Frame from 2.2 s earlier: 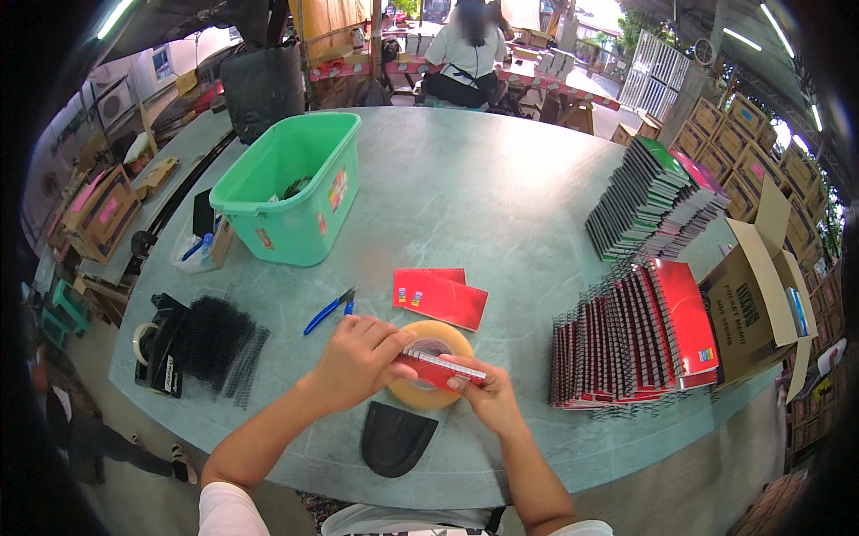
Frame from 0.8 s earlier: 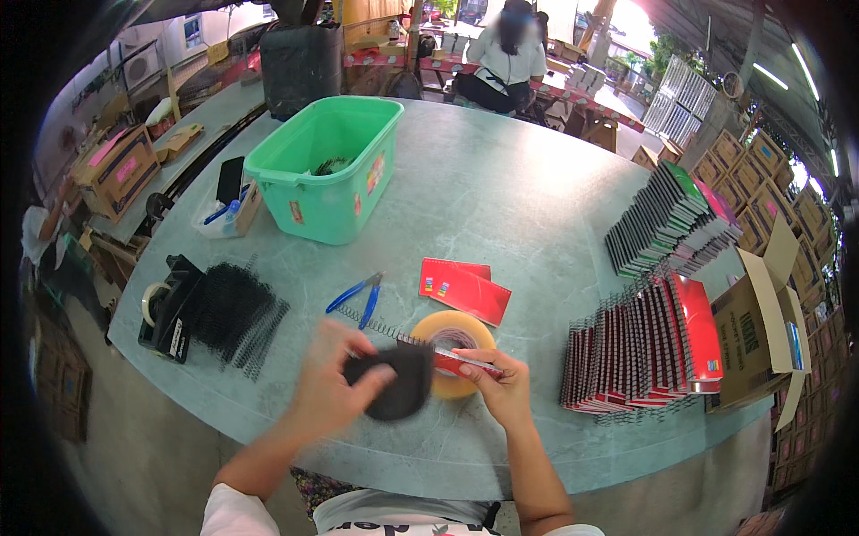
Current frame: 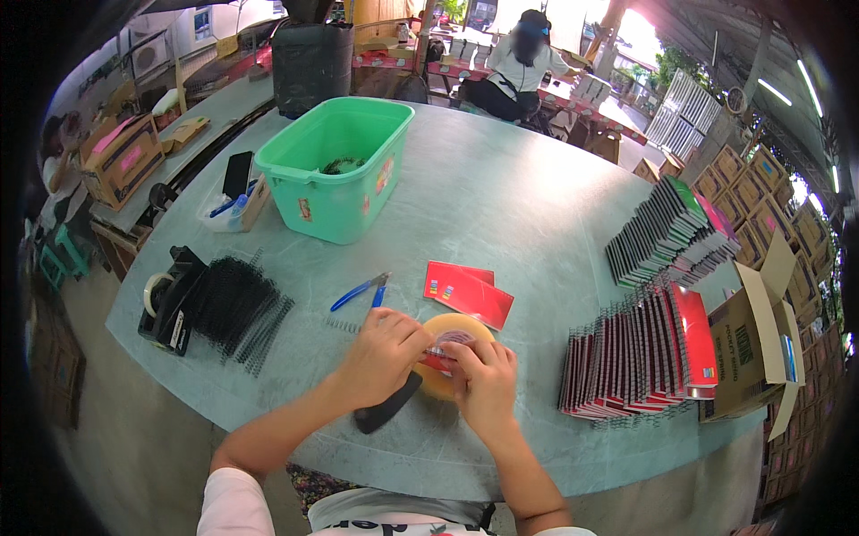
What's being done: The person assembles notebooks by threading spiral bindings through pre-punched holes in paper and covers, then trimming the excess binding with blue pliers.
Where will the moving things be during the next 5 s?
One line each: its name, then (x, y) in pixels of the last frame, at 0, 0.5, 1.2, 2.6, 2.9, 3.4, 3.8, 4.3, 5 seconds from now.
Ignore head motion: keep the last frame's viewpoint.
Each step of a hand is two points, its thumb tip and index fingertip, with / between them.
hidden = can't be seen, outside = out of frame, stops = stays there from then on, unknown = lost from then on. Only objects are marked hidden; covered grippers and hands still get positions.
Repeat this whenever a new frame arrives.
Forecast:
small red notebook: (438, 360) (434, 368) (435, 365) (462, 361) (466, 370) (476, 379) (456, 366) stops
black rubber pad: (387, 405) (394, 416) (400, 415) (428, 399) (423, 349) (448, 364) (424, 459) stops
black spiral coil: (383, 336) (385, 348) (395, 342) (424, 339) (422, 342) (419, 346) (417, 350) (434, 359) (455, 357)
left hand: (419, 357)/(428, 341) (426, 360)/(425, 344) (391, 407)/(382, 373) (428, 369)/(436, 351) (416, 330)/(416, 308) (442, 341)/(449, 317) (434, 432)/(440, 417) (438, 364)/(439, 342) (436, 367)/(438, 347)
right hand: (453, 367)/(450, 347) (449, 365)/(452, 353) (443, 359)/(450, 345) (466, 367)/(466, 350) (457, 377)/(459, 358) (458, 384)/(447, 362) (451, 372)/(450, 353) (460, 377)/(461, 355) (476, 369)/(475, 352)

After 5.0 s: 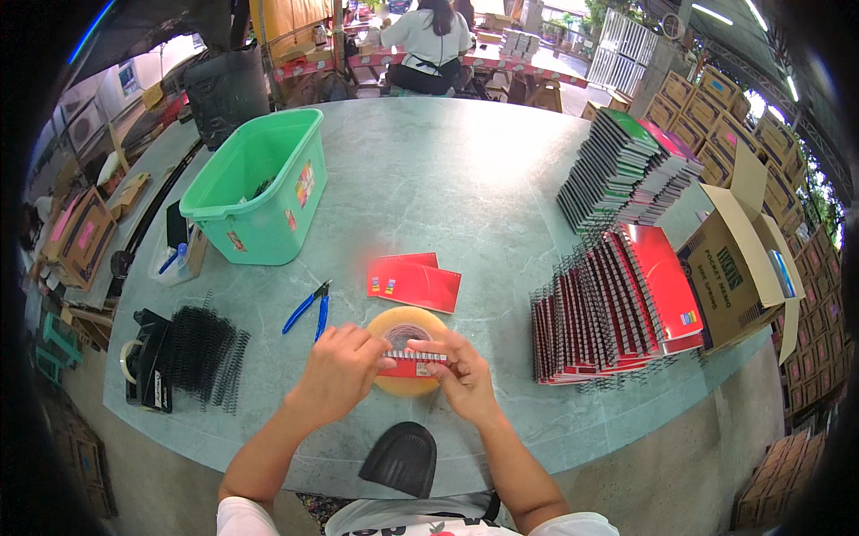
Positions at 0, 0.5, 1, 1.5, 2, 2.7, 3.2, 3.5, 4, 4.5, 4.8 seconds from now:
small red notebook: (407, 364) (403, 354) (367, 354) (403, 348) (652, 267) stops
small red notebook: (419, 285) (419, 285) (419, 285) (419, 285) (419, 285) (419, 285) (435, 283) (435, 285) (489, 281) (462, 328) (419, 349)
black spiral coil: (403, 355) (402, 351) (367, 349) (397, 352) (634, 268) hidden hidden hidden hidden hidden hidden
black spiral coil: hidden hidden hidden hidden hidden hidden hidden hidden (253, 356) (281, 387) (300, 374)
left hand: (387, 369)/(383, 349) (420, 365)/(420, 345) (434, 374)/(439, 359) (400, 388)/(399, 366) (381, 378)/(386, 372) (294, 340)/(292, 333) (253, 357)/(240, 346) (259, 365)/(243, 357) (262, 352)/(253, 349) (287, 367)/(296, 357) (306, 375)/(314, 369)
right hand: (427, 363)/(421, 345) (422, 366)/(418, 348) (428, 369)/(420, 354) (425, 374)/(431, 346) (666, 268)/(676, 236) (585, 306)/(585, 256) (452, 269)/(472, 261) (452, 284)/(475, 276) (495, 272)/(495, 262) (465, 321)/(468, 306) (396, 353)/(395, 336)

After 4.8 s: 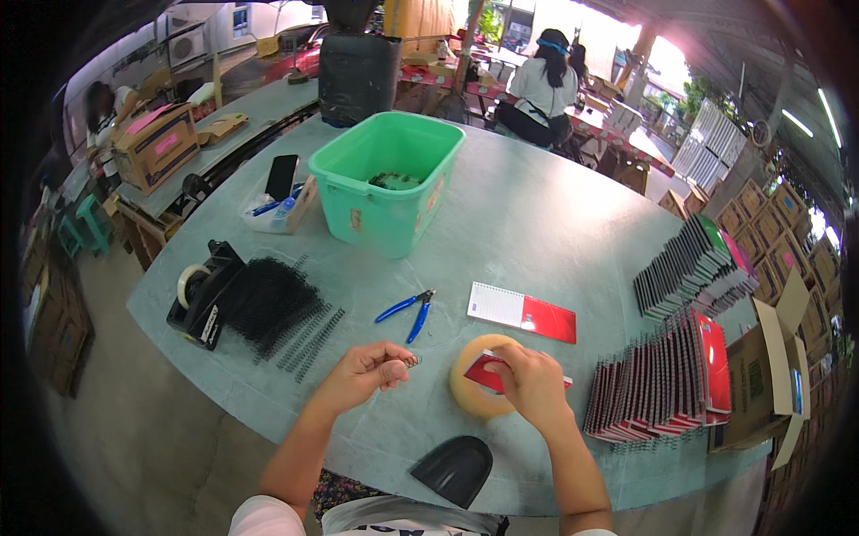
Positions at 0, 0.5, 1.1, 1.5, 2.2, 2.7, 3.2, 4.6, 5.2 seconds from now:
small red notebook: (507, 375) (490, 381) (494, 383) (500, 380) (494, 380) (505, 384) (504, 389) (494, 382) (499, 389)
black rubber pad: (454, 470) (454, 470) (454, 470) (455, 410) (464, 396) (490, 379) (464, 442) (490, 405) (468, 445)
black spiral coil: (396, 366) (420, 361) (405, 353) (421, 349) (430, 334) (444, 338) (462, 359) (472, 356) (446, 360)
left hand: (403, 369)/(410, 365) (449, 364)/(441, 357) (443, 366)/(431, 349) (449, 399)/(459, 374) (458, 386)/(478, 373) (466, 372)/(485, 356) (476, 386)/(485, 368) (459, 392)/(488, 374) (484, 394)/(495, 380)
right hand: (490, 372)/(495, 357) (462, 377)/(466, 359) (467, 370)/(467, 357) (516, 381)/(519, 369) (505, 390)/(504, 372) (506, 390)/(506, 375) (500, 397)/(503, 380) (508, 389)/(510, 376) (508, 398)/(507, 379)

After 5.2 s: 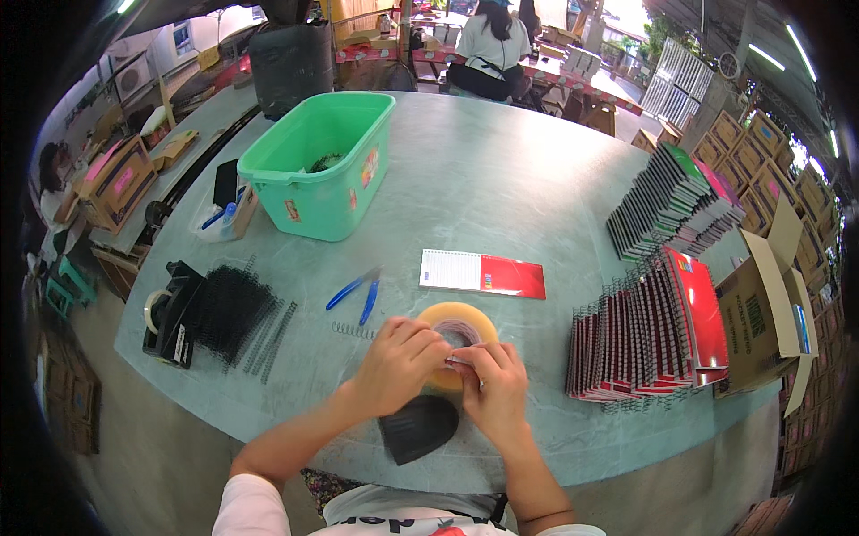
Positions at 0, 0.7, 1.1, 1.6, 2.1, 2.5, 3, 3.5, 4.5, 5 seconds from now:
small red notebook: (454, 362) (444, 358) (436, 357) (439, 361) (446, 355) (440, 358) (440, 358) (450, 349) (456, 355) (443, 356)
black rubber pad: (419, 427) (419, 427) (419, 427) (420, 403) (437, 408) (436, 441) (430, 434) (442, 388) (433, 429) (433, 429)
black spiral coil: (389, 339) (387, 336) (396, 332) (392, 340) (432, 335) (407, 347) (408, 346) (427, 333) (451, 347) (435, 341)
left hand: (438, 369)/(445, 354) (439, 360)/(432, 345) (441, 404)/(435, 386) (413, 391)/(420, 357) (429, 396)/(457, 373) (440, 426)/(458, 404) (438, 422)/(453, 398) (433, 383)/(455, 353) (445, 364)/(454, 340) (470, 364)/(480, 343)
right hand: (466, 371)/(459, 351) (459, 362)/(456, 346) (450, 354)/(456, 339) (453, 355)/(455, 343) (468, 367)/(473, 348) (460, 365)/(462, 350) (457, 361)/(459, 345) (457, 366)/(465, 338) (462, 358)/(458, 340) (456, 364)/(453, 358)

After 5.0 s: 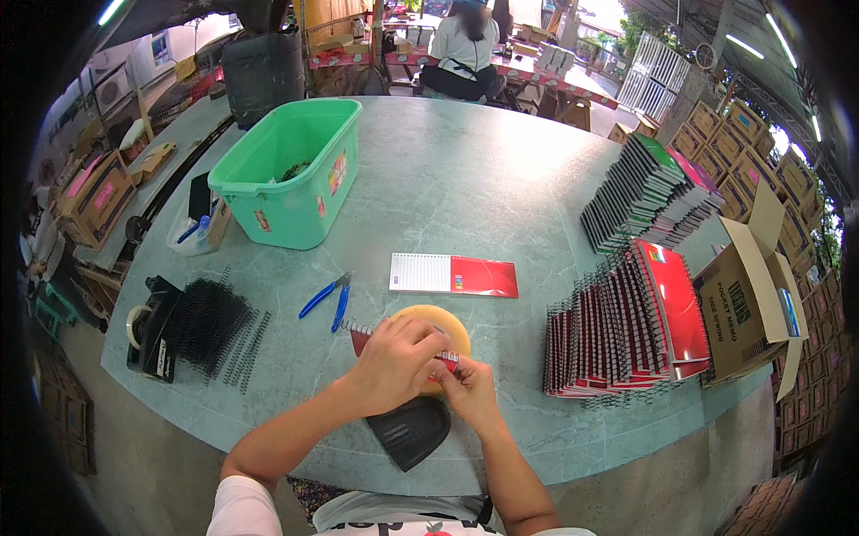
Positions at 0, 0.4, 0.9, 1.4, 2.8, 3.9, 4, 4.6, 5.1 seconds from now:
small red notebook: (416, 359) (381, 347) (378, 355) (728, 271) (683, 290) stops
small red notebook: (483, 276) (483, 276) (483, 276) (483, 276) (485, 272) (499, 304) (510, 312) (438, 352) (433, 356)
white punched pages: (420, 272) (420, 272) (420, 272) (420, 272) (418, 257) (374, 303) (368, 297) (433, 342) (429, 348)
black spiral coil: (408, 344) (381, 333) (375, 350) hidden hidden hidden hidden hidden hidden
left hand: (443, 367)/(452, 345) (449, 375)/(452, 362) (444, 380)/(446, 368) (396, 357)/(391, 337) (367, 377)/(370, 366) (371, 323)/(374, 309) (371, 321)/(375, 308) (421, 370)/(415, 344) (425, 370)/(421, 356)
right hand: (431, 366)/(428, 360) (440, 368)/(433, 362) (438, 374)/(429, 365) (717, 359)/(743, 306) (459, 282)/(449, 266) (464, 338)/(473, 320) (464, 340)/(473, 323) (456, 360)/(468, 330) (440, 363)/(446, 344)

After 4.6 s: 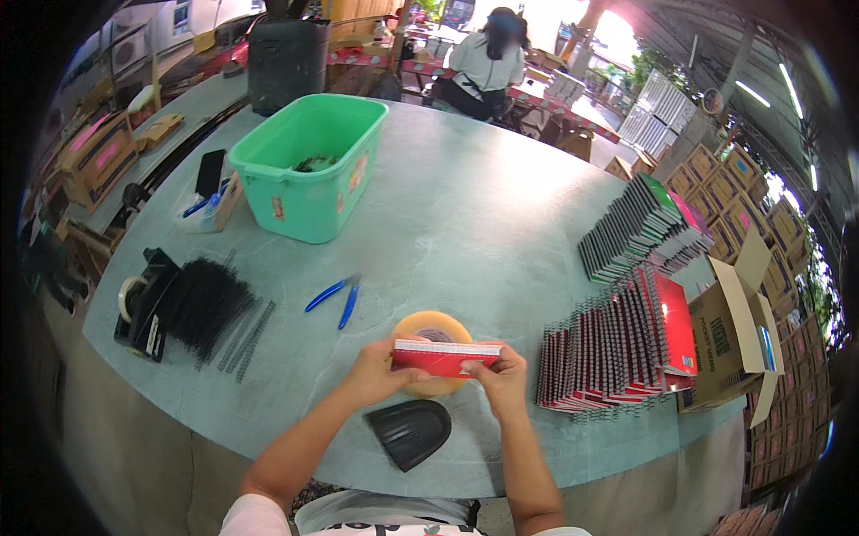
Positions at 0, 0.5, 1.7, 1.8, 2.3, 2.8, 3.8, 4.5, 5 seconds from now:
small red notebook: (446, 358) (440, 361) (433, 346) (426, 347) (431, 349) (432, 352) (435, 350) (432, 354) (441, 360)
black rubber pad: (409, 431) (409, 431) (409, 431) (409, 431) (409, 431) (409, 431) (409, 431) (400, 446) (408, 393)
black spiral coil: hidden hidden (248, 320) (258, 316) (360, 346) (365, 343) (357, 331) (358, 336) (363, 328)
left hand: (430, 374)/(425, 348) (432, 374)/(429, 360) (259, 317)/(251, 319) (259, 321)/(253, 318) (373, 348)/(369, 339) (380, 344)/(371, 344) (408, 399)/(405, 374) (397, 441)/(402, 410) (381, 381)/(404, 353)
right hand: (462, 367)/(475, 340) (447, 368)/(452, 351) (437, 345)/(428, 331) (428, 341)/(424, 330) (418, 344)/(413, 332) (418, 352)/(404, 334) (411, 345)/(416, 332) (416, 351)/(418, 339) (460, 370)/(460, 355)

